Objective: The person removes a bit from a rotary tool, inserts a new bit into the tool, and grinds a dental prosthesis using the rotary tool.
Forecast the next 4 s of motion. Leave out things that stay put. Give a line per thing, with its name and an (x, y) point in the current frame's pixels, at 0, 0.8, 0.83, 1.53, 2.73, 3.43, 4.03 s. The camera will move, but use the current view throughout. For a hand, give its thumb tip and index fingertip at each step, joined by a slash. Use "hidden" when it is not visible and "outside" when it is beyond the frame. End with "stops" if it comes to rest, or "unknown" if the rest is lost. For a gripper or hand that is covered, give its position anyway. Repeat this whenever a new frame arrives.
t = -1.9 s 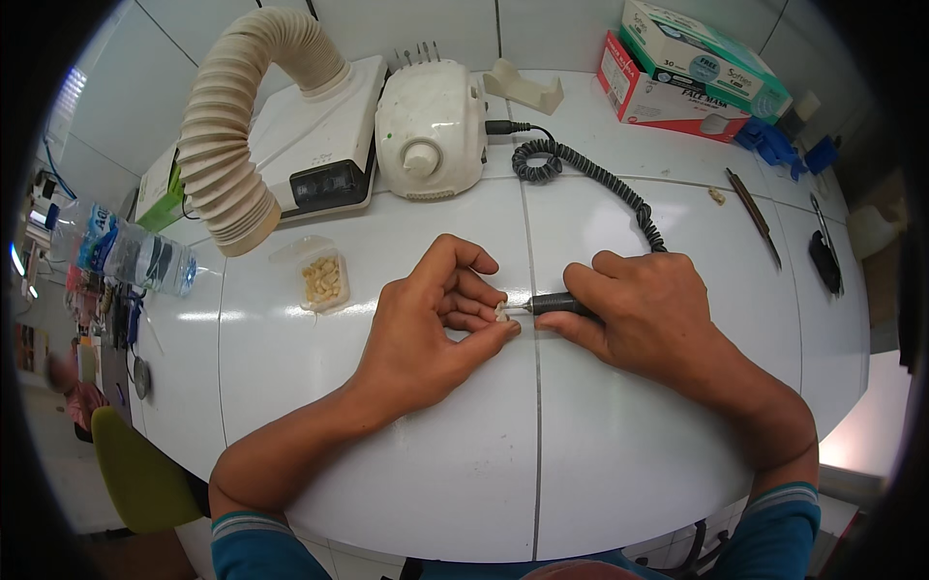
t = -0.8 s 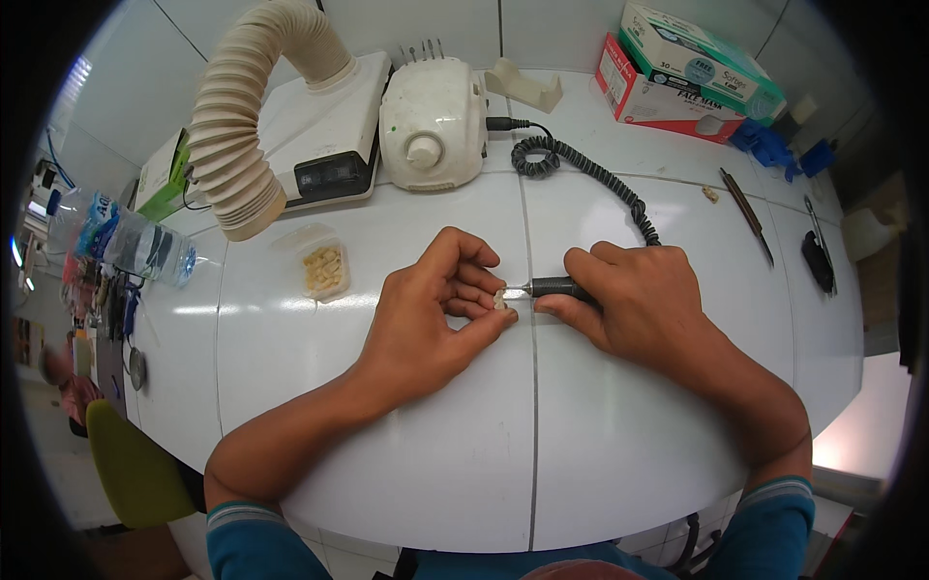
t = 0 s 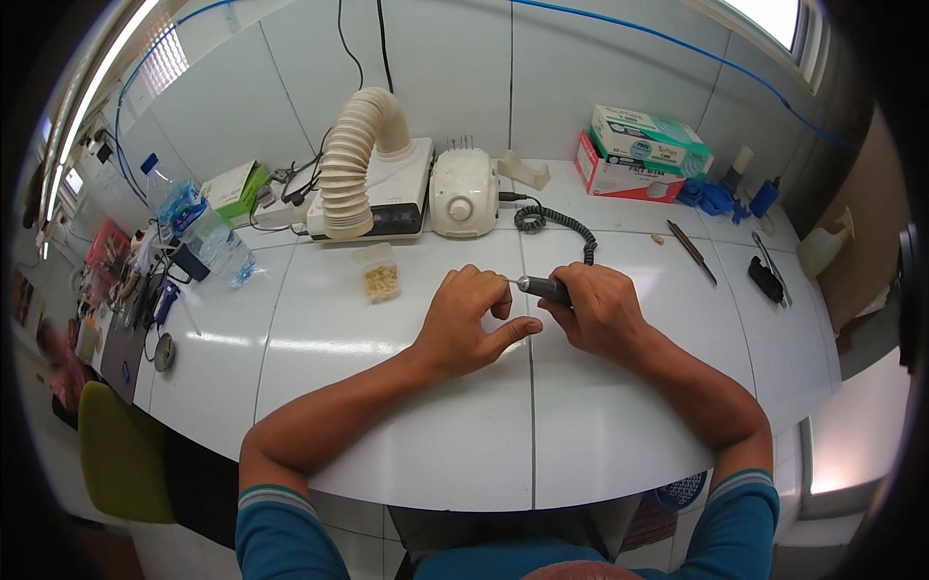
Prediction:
black corded rotary handpiece: (560, 291) (533, 344) (533, 345) (532, 339) (547, 370) (535, 327) (573, 253)
thin straight metal bit: (512, 281) (472, 342) (472, 343) (471, 329) (477, 360) (475, 319) (467, 243)
left hand: (537, 333)/(497, 315) (544, 338)/(496, 339) (543, 341)/(497, 342) (536, 312)/(507, 341) (544, 360)/(499, 357) (527, 306)/(493, 329) (463, 239)/(452, 254)
right hand: (544, 306)/(558, 286) (519, 359)/(548, 337) (520, 362)/(548, 340) (517, 359)/(548, 337) (541, 351)/(537, 392) (529, 345)/(535, 324) (559, 271)/(576, 259)

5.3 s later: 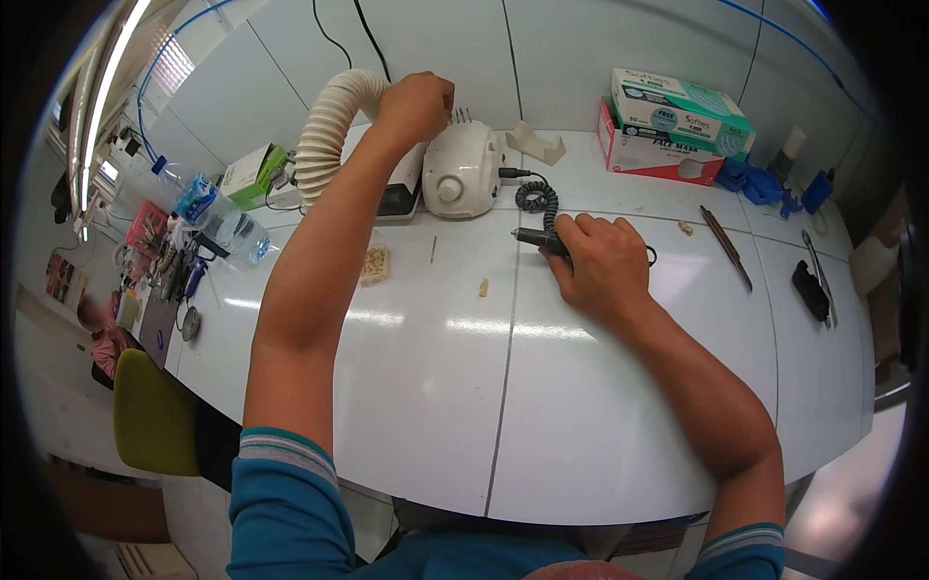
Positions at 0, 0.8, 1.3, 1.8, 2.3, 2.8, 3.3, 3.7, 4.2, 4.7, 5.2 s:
black corded rotary handpiece: (559, 244) (555, 323) (557, 324) (556, 321) (560, 279) (560, 280) (558, 284) (551, 293) stops
bit with gray-green grinding head: (450, 117) (513, 286) (515, 292) (514, 291) (493, 264) (492, 266) (496, 273) (494, 274) stops
left hand: (441, 113)/(439, 107) (499, 295)/(501, 279) (502, 302)/(501, 289) (504, 301)/(501, 288) (481, 263)/(476, 258) (482, 267)/(477, 263) (493, 277)/(489, 271) (488, 275)/(490, 267) stops
right hand: (553, 254)/(565, 240) (528, 298)/(535, 290) (541, 307)/(536, 294) (536, 309)/(529, 285) (523, 292)/(562, 281) (524, 293)/(563, 279) (524, 300)/(561, 282) (532, 305)/(549, 287) (532, 305)/(549, 275) stops

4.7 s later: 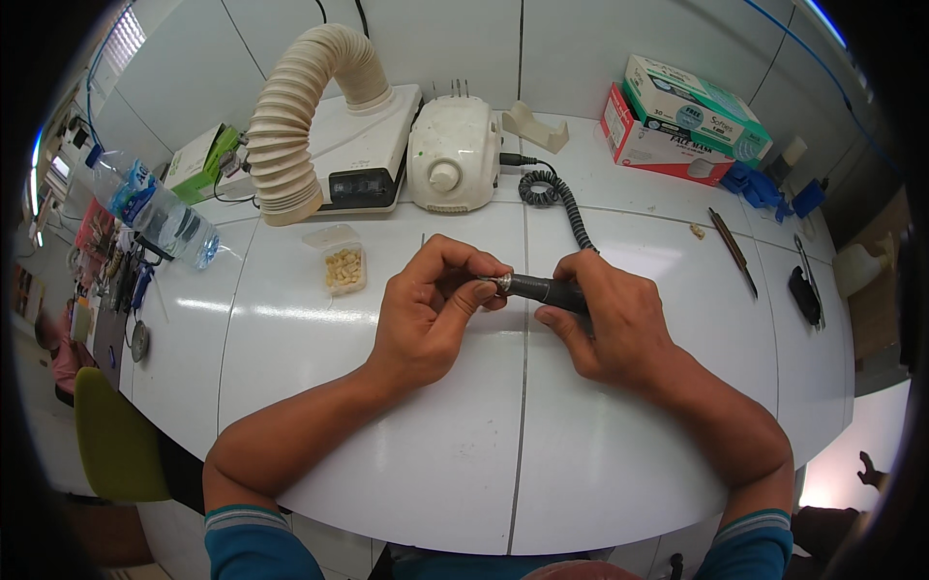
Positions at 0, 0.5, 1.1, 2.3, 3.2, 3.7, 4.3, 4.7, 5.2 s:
black corded rotary handpiece: (562, 294) (565, 297) (569, 296) (579, 286) (588, 292) (588, 295) (589, 295) (582, 300) (575, 306)
bit with gray-green grinding head: (489, 278) (492, 283) (495, 283) (510, 261) (525, 275) (523, 277) (526, 278) (516, 288) (510, 297)
left hand: (487, 283)/(488, 272) (488, 287)/(491, 276) (493, 287)/(489, 275) (488, 308)/(487, 259) (466, 326)/(472, 294) (472, 324)/(482, 307) (480, 296)/(492, 276) (492, 309)/(496, 281) (501, 325)/(501, 288)
right hand: (538, 318)/(567, 283) (536, 320)/(568, 284) (536, 316)/(569, 290) (554, 304)/(571, 281) (565, 308)/(573, 283) (569, 307)/(573, 285) (556, 311)/(570, 280) (553, 316)/(566, 284) (554, 325)/(555, 283)

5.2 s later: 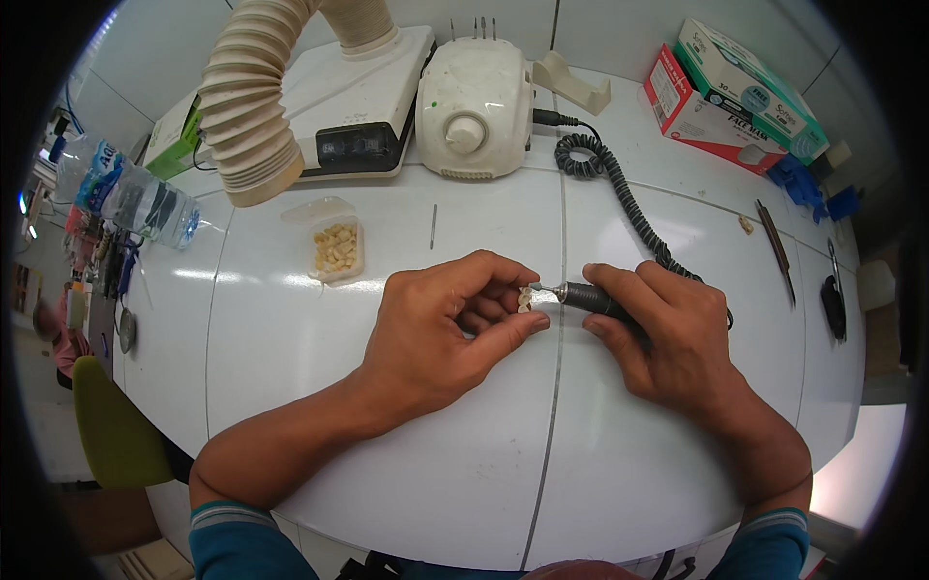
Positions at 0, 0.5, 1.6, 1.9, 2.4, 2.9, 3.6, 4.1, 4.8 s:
left hand: (529, 322)/(531, 277) (533, 331)/(528, 289) (535, 332)/(525, 292) (538, 333)/(526, 295) (540, 330)/(521, 301) stops
right hand: (591, 324)/(596, 275) (591, 324)/(594, 282) (588, 327)/(597, 289) (588, 327)/(598, 289) (591, 330)/(598, 297) (589, 330)/(602, 303) unknown

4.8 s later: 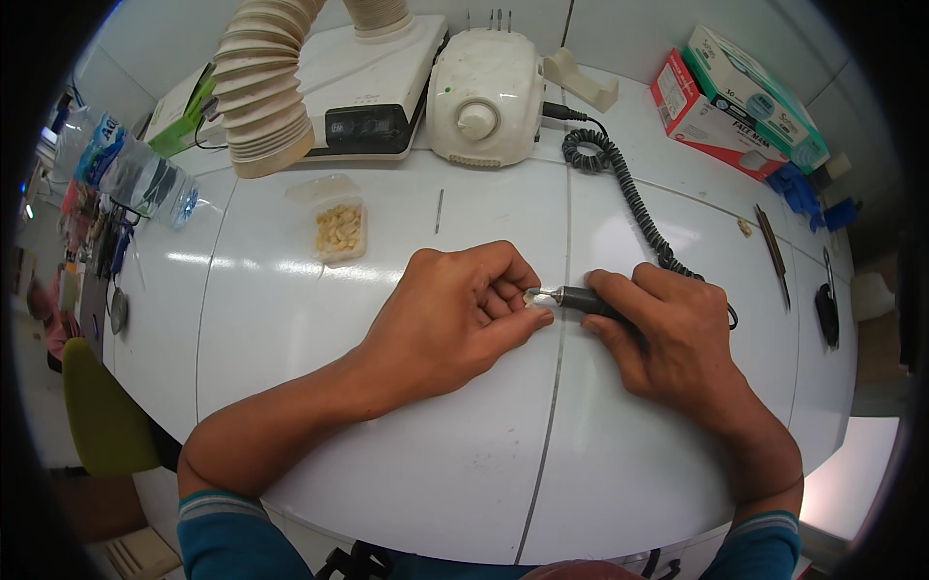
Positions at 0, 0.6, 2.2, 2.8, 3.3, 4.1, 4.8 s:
black corded rotary handpiece: (615, 306) (621, 302) hidden (624, 299) (625, 299) (629, 297) (632, 296)
small ivory dental prosthesis: (528, 297) (541, 296) hidden (543, 291) (544, 292) (543, 292) (539, 279)
bit with gray-green grinding head: (539, 291) (559, 287) hidden (565, 280) stops

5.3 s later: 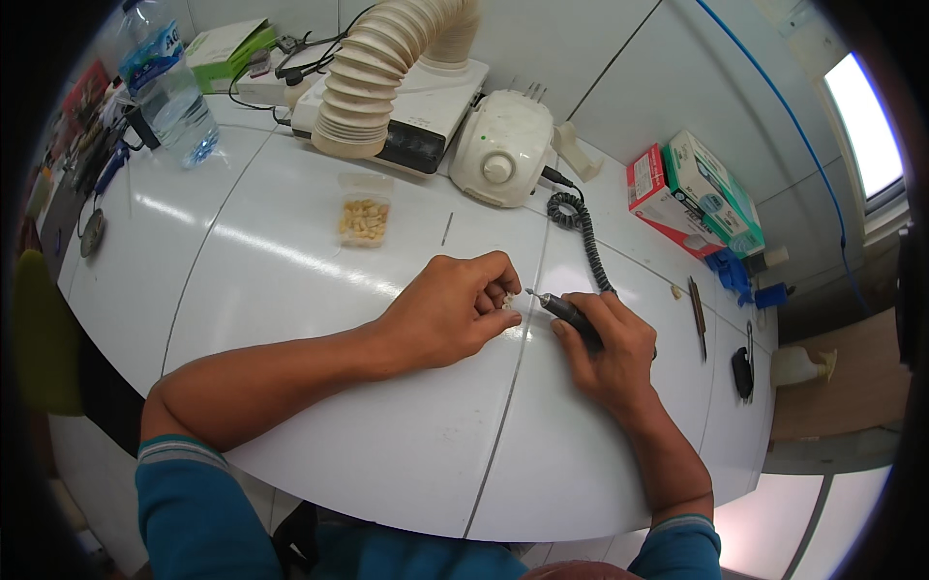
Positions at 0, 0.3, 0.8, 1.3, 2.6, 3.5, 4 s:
small ivory dental prosthesis: (508, 300) (505, 301) (498, 304) stops
bit with gray-green grinding head: (531, 293) (531, 292) (521, 304) (515, 309) (528, 301) (527, 298) (514, 311)
left hand: (515, 321)/(507, 297) (512, 316)/(506, 295) (506, 320)/(503, 297) (503, 318)/(501, 298) (503, 323)/(504, 301) (495, 334)/(492, 294) (512, 342)/(508, 292)

